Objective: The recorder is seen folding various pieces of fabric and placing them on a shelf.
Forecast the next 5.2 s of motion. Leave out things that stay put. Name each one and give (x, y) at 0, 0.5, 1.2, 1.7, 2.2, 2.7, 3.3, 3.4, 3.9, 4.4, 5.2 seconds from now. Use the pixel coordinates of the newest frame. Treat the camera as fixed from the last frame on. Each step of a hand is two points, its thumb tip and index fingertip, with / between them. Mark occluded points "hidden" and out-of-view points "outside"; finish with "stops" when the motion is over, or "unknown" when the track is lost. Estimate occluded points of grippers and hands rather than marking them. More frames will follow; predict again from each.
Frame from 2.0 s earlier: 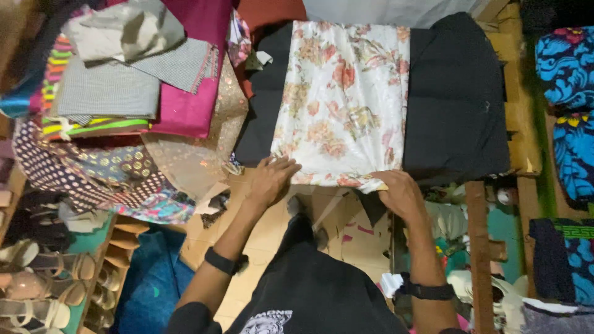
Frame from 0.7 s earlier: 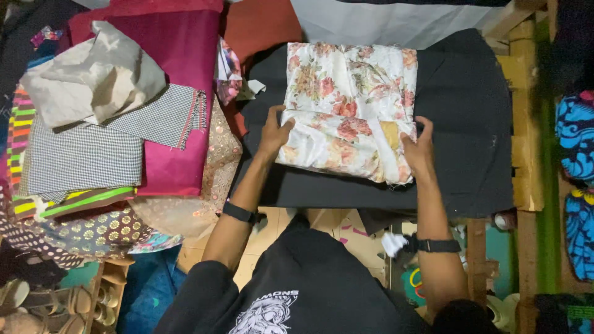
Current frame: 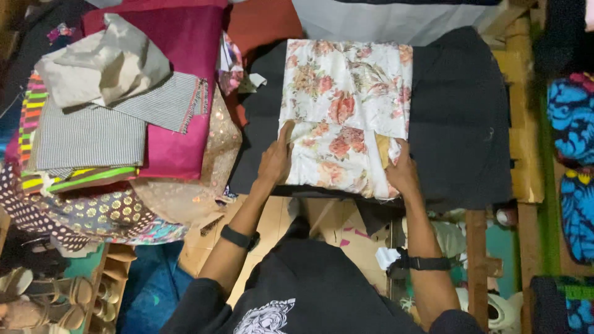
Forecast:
white floral fabric: (346, 118) (347, 124) (336, 116) (328, 123) (343, 120) (342, 112) (346, 111) (343, 116) (340, 107) (344, 106) (358, 122)
left hand: (292, 144)/(290, 119) (294, 162)/(285, 140) (321, 158)/(312, 137) (368, 98)/(366, 88) (392, 57)/(405, 45) (416, 43)/(425, 28) (411, 77)/(414, 81) (407, 79)/(404, 80) (392, 82)/(406, 64) (320, 186)/(330, 154) (298, 179)/(293, 157)
right hand: (389, 157)/(400, 135) (396, 168)/(407, 149) (369, 133)/(376, 126) (382, 93)/(390, 93) (396, 70)/(404, 72) (400, 74)/(407, 76) (399, 103)/(397, 109) (404, 106)/(402, 111) (400, 120)/(402, 114) (367, 163)/(376, 146) (377, 213)/(377, 171)

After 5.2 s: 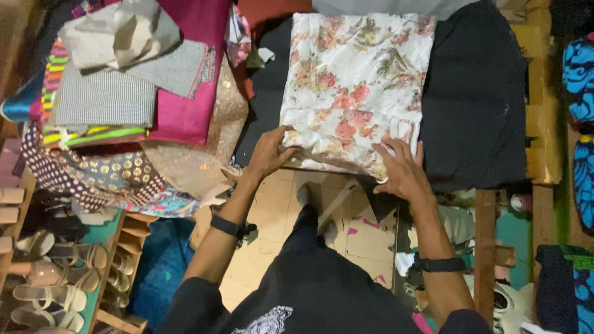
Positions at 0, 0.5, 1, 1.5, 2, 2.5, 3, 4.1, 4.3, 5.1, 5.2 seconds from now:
white floral fabric: (357, 95) (355, 84) (348, 64) (351, 55) (348, 64) (350, 66) (348, 66) (342, 72) (346, 77) stops
left hand: (296, 151)/(291, 129) (292, 139)/(280, 109) (286, 72)/(282, 73) (293, 72)/(289, 62) (288, 63)/(279, 52) (283, 88)/(274, 70) (281, 92)/(269, 80) (282, 113)/(271, 89) (320, 112)/(310, 84) (314, 171)/(310, 134) (311, 171)/(310, 131)
right hand: (375, 189)/(376, 146) (390, 144)/(405, 120) (397, 97)/(419, 71) (402, 85)/(408, 77) (398, 83)/(413, 68) (400, 116)/(411, 85) (393, 107)/(411, 85) (380, 114)/(401, 90) (344, 109)/(352, 85) (361, 167)/(352, 130) (364, 157)/(357, 125)

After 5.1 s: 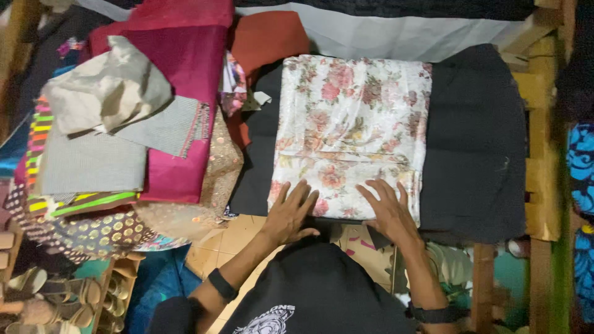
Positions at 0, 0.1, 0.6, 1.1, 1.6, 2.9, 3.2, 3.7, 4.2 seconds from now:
white floral fabric: (351, 139) (351, 139) (357, 123) (354, 114) (354, 102) (351, 131) (346, 140) (350, 133) (351, 121)
left hand: (319, 232)/(315, 191) (316, 229)/(314, 188) (300, 172)/(308, 154) (289, 144)/(280, 125) (288, 117)/(281, 109) (286, 162)/(278, 151) (282, 165)/(275, 159) (299, 210)/(305, 170) (296, 158)/(283, 136)
right hand: (367, 224)/(358, 187) (371, 213)/(364, 181) (402, 194)/(404, 165) (404, 153)/(425, 133) (410, 142)/(415, 122) (404, 187)/(408, 172) (399, 179)/(407, 163) (378, 214)/(381, 171) (395, 194)/(412, 153)

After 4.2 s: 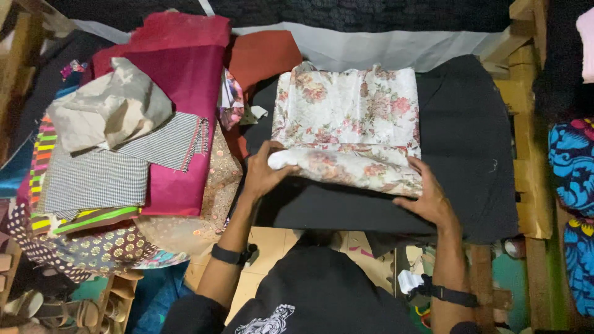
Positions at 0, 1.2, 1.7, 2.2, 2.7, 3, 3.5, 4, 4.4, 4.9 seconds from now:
white floral fabric: (347, 132) (348, 163) (346, 146) (345, 143) (344, 144) (343, 166) (343, 163) (343, 182) (344, 181) (345, 156)
left hand: (296, 169)/(283, 148) (277, 212)/(278, 203) (279, 184)/(274, 184) (287, 193)/(261, 170) (278, 199)/(274, 179) (282, 197)/(274, 187) (265, 183)/(267, 167) (275, 185)/(255, 171) (279, 225)/(276, 187) (277, 147)/(268, 146)
right hand: (392, 201)/(407, 161) (404, 225)/(408, 207) (400, 190)/(417, 178) (385, 199)/(405, 170) (399, 209)/(401, 184) (408, 216)/(412, 191) (403, 193)/(410, 186) (403, 187)/(433, 166) (402, 228)/(408, 183) (416, 136)/(424, 137)

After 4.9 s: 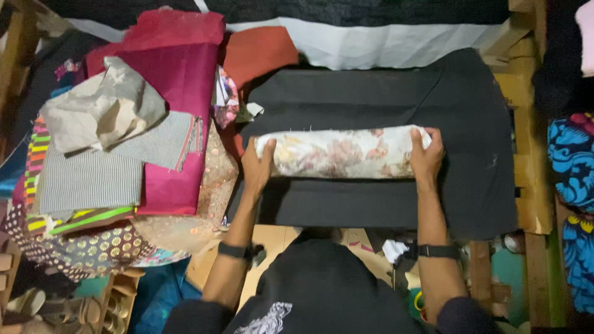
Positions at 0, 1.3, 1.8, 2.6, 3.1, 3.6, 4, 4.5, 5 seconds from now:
white floral fabric: (343, 153) (348, 177) (352, 181) (389, 200) (478, 291) outside outside outside outside
left hand: (273, 145)/(265, 144) (323, 200)/(316, 190) (318, 193)/(319, 196) (375, 212)/(370, 172) (437, 306)/(463, 254) outside outside outside outside
right hand: (415, 132)/(424, 133) (341, 158)/(349, 142) (342, 157)/(349, 156) (398, 222)/(411, 195) (458, 305)/(476, 285) outside outside outside outside

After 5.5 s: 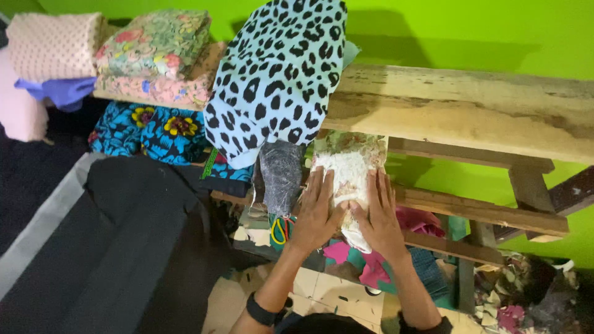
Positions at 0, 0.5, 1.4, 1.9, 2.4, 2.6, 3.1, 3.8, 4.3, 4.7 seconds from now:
white floral fabric: (349, 181) (344, 202) hidden hidden hidden hidden hidden hidden hidden hidden
crumpled light grey cloth: outside outside outside outside outside outside outside outside outside (58, 241)
left hand: (345, 206)/(329, 171) (294, 276)/(297, 251) outside outside outside outside outside outside outside outside
right hand: (355, 204)/(374, 172) (347, 248)/(366, 210) outside outside outside outside outside outside outside (48, 216)/(69, 193)

